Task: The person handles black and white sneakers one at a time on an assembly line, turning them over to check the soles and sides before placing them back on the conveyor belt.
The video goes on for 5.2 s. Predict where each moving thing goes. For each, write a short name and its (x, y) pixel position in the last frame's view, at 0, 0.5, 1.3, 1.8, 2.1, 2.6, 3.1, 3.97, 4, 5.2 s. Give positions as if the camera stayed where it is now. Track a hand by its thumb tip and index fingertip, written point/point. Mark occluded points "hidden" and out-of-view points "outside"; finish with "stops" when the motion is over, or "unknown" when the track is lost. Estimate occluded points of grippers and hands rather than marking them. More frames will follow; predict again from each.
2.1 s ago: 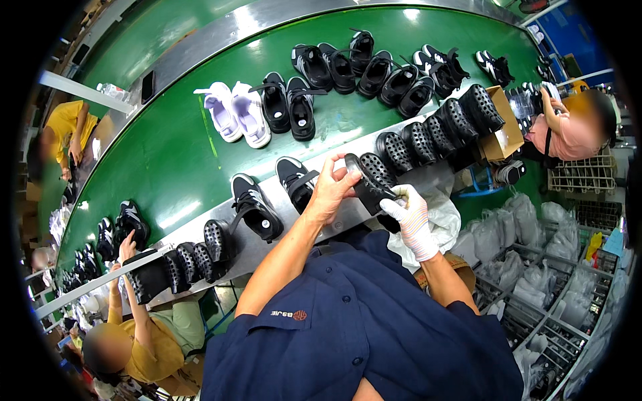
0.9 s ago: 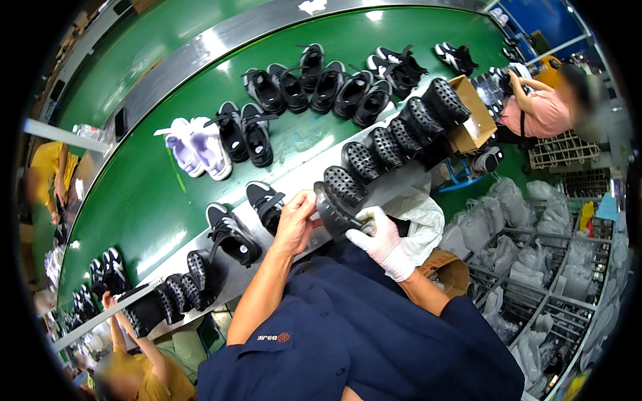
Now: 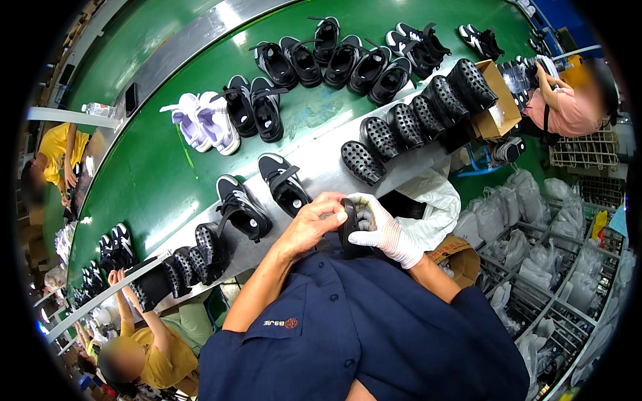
black perforated shoe insert: (350, 227) (357, 226) (331, 214) (312, 209) (314, 212) (315, 207) hidden hidden hidden hidden
black and white sneaker: (284, 183) (284, 183) (284, 183) (284, 183) (284, 183) (277, 174) (291, 166) (302, 176) (298, 177) (283, 179)
left hand: (345, 213)/(346, 219) (347, 212)/(350, 223) (309, 199)/(315, 207) (292, 197)/(299, 203) (290, 205)/(301, 206) (293, 188)/(282, 176) (307, 172)/(311, 167) (280, 224)/(258, 218) (275, 225)/(253, 219) (257, 227)/(254, 214)
right hand: (348, 239)/(350, 196) (345, 229)/(358, 199) (360, 238)/(361, 207) (370, 189)/(382, 159) (324, 236)/(339, 216) (327, 224)/(342, 216) (316, 187)/(318, 182) (317, 184)/(322, 175) (315, 185)/(320, 176) (262, 259)/(263, 257)

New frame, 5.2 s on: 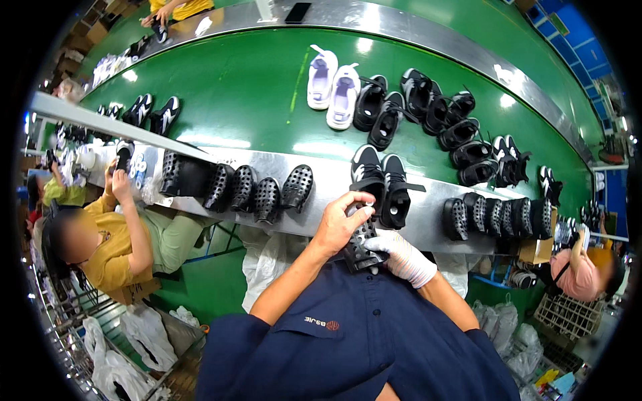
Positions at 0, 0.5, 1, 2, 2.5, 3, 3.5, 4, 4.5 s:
black perforated shoe insert: (361, 241) (381, 213) (373, 199) hidden hidden hidden hidden hidden hidden
black and white sneaker: (367, 174) (369, 174) (366, 175) (366, 186) (369, 185) (370, 188) (368, 188) (365, 203) (375, 241)
left hand: (371, 211)/(371, 199) (370, 192)/(354, 182) (360, 189)/(359, 182) (360, 208)/(363, 185) (363, 202)/(363, 189) (365, 204)/(362, 199) (375, 211)/(375, 206) (354, 230)/(340, 219) (353, 249)/(345, 222)
right hand: (366, 242)/(354, 239) (387, 231)/(401, 232) (382, 207)/(387, 212) (367, 212)/(381, 205) (370, 207)/(382, 209) (373, 214)/(383, 213) (372, 212)/(381, 214) (370, 239)/(372, 237) (397, 246)/(397, 242)

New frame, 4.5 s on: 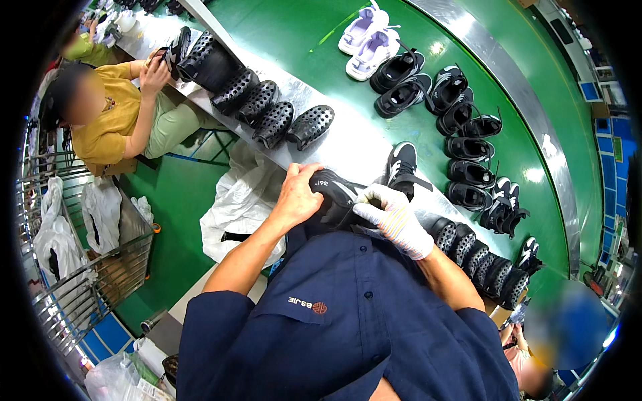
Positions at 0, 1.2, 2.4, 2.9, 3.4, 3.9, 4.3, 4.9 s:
black and white sneaker: (402, 170) (402, 170) (402, 170) (402, 170) (402, 170) (410, 189) (411, 189) (415, 195)
black and white sneaker: (338, 197) (334, 198) (373, 177) (373, 179) (369, 161) stops
left hand: (314, 195)/(320, 166) (317, 194)/(320, 169) (355, 204)/(350, 178) (352, 205)/(349, 181) (394, 221)/(393, 217) (393, 199)/(386, 194) (396, 204)/(386, 196) (397, 197)/(390, 204)
right hand: (356, 208)/(358, 206) (354, 187)/(362, 184) (371, 211)/(369, 197) (374, 209)/(371, 199) (425, 217)/(428, 218) (381, 201)/(389, 200) (382, 199)/(386, 200) (422, 193)/(417, 197)

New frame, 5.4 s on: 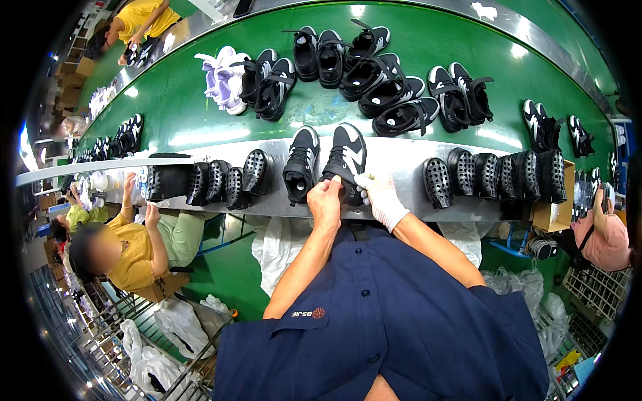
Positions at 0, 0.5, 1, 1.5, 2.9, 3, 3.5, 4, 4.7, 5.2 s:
black and white sneaker: (301, 163) (301, 163) (301, 163) (307, 165) (312, 178) (314, 174) (320, 172) (319, 178) (322, 164) (320, 164)
pair of black sneakers: (399, 106) (399, 106) (399, 106) (399, 106) (399, 106) (399, 106) (424, 68) outside outside outside
pair of black sneakers: (368, 62) (368, 62) (368, 62) (368, 62) (368, 62) (368, 62) (368, 62) (368, 62) (367, 53) (487, 87)
left hand: (338, 176)/(341, 186) (349, 191)/(335, 185) (344, 185)/(336, 182) (339, 211)/(338, 188) (332, 223)/(333, 212) (334, 220)/(336, 206) (338, 218)/(342, 204) (337, 216)/(343, 206) (346, 213)/(347, 198) (346, 212)/(347, 197)
right hand: (355, 177)/(356, 180) (374, 187)/(380, 179) (366, 183)/(361, 178) (372, 167)/(369, 154) (391, 79)/(385, 86) (370, 113)/(376, 98) (402, 81)/(422, 81) outside (353, 67)/(366, 67) (422, 61)/(428, 48)

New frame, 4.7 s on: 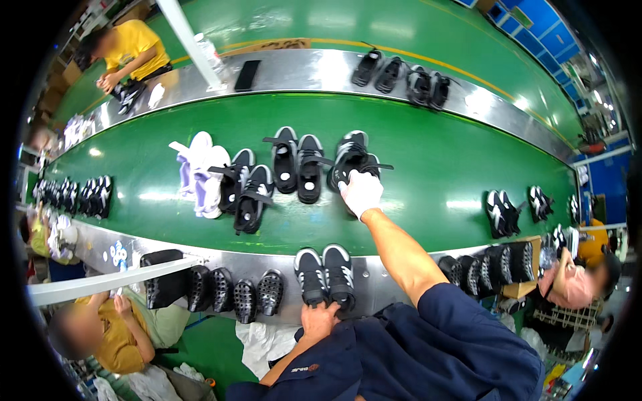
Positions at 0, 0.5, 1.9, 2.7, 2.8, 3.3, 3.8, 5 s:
black and white sneaker: (339, 276) (338, 277) (343, 272) (248, 198) stops
black and white sneaker: (311, 277) (309, 278) (316, 273) (224, 196) stops
pair of black sneakers: (354, 165) (459, 191) stops
pair of black sneakers: (246, 190) (246, 190) (259, 179) (391, 180) (393, 178) (385, 179) stops
white and lavender sneaker: (195, 164) (195, 164) (195, 164) (195, 164) (187, 165) (177, 170) (328, 253) (337, 275)
white and lavender sneaker: (212, 182) (212, 182) (212, 182) (212, 182) (205, 184) (205, 170) (358, 272) (377, 275)
left hand: (336, 319)/(337, 307) (337, 318)/(337, 306) (348, 308)/(348, 298) (189, 200)/(182, 193) (190, 194)/(182, 183) (192, 184)/(182, 186) (348, 280)/(339, 278) (382, 276)/(382, 268)
right hand: (341, 184)/(354, 183) (411, 184)/(416, 167) (262, 200)/(272, 194) (394, 209)/(402, 200) (395, 206)/(404, 195) (371, 220)/(379, 203) (359, 282)/(372, 266) (470, 292)/(487, 290)

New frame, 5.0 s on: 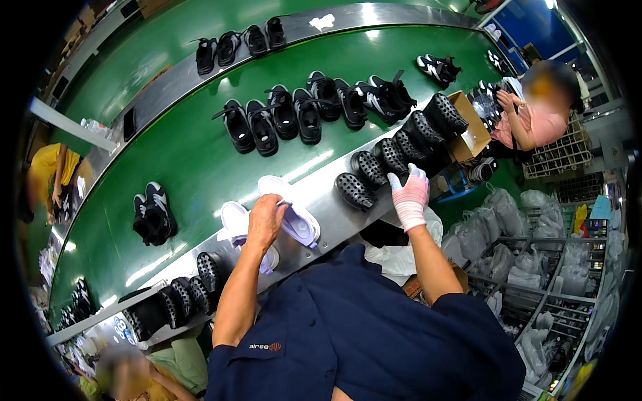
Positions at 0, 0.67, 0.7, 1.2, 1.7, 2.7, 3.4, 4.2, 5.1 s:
black perforated shoe insert: hidden hidden hidden hidden hidden (338, 232) (307, 212) (298, 210) hidden
white and lavender sneaker: (241, 229) (241, 229) (241, 229) (241, 229) (241, 229) (241, 229) (241, 229) (255, 219) (224, 224)
white and lavender sneaker: (290, 211) (292, 212) (293, 212) (294, 211) (295, 212) (294, 208) (297, 204) (286, 209) (257, 224)
left hand: (284, 207)/(279, 200) (285, 206)/(278, 200) (285, 206)/(278, 200) (285, 210)/(278, 202) (286, 211)/(278, 203) (292, 217)/(269, 197) (302, 219)/(278, 187) (287, 244)/(274, 238) (248, 284)/(225, 281)
right hand: (392, 176)/(411, 164) (395, 176)/(406, 169) (395, 176)/(406, 168) (414, 161)/(430, 153) (413, 165)/(423, 154) (349, 235)/(361, 239) (315, 222)/(326, 207) (301, 216)/(307, 208) (238, 263)/(241, 257)

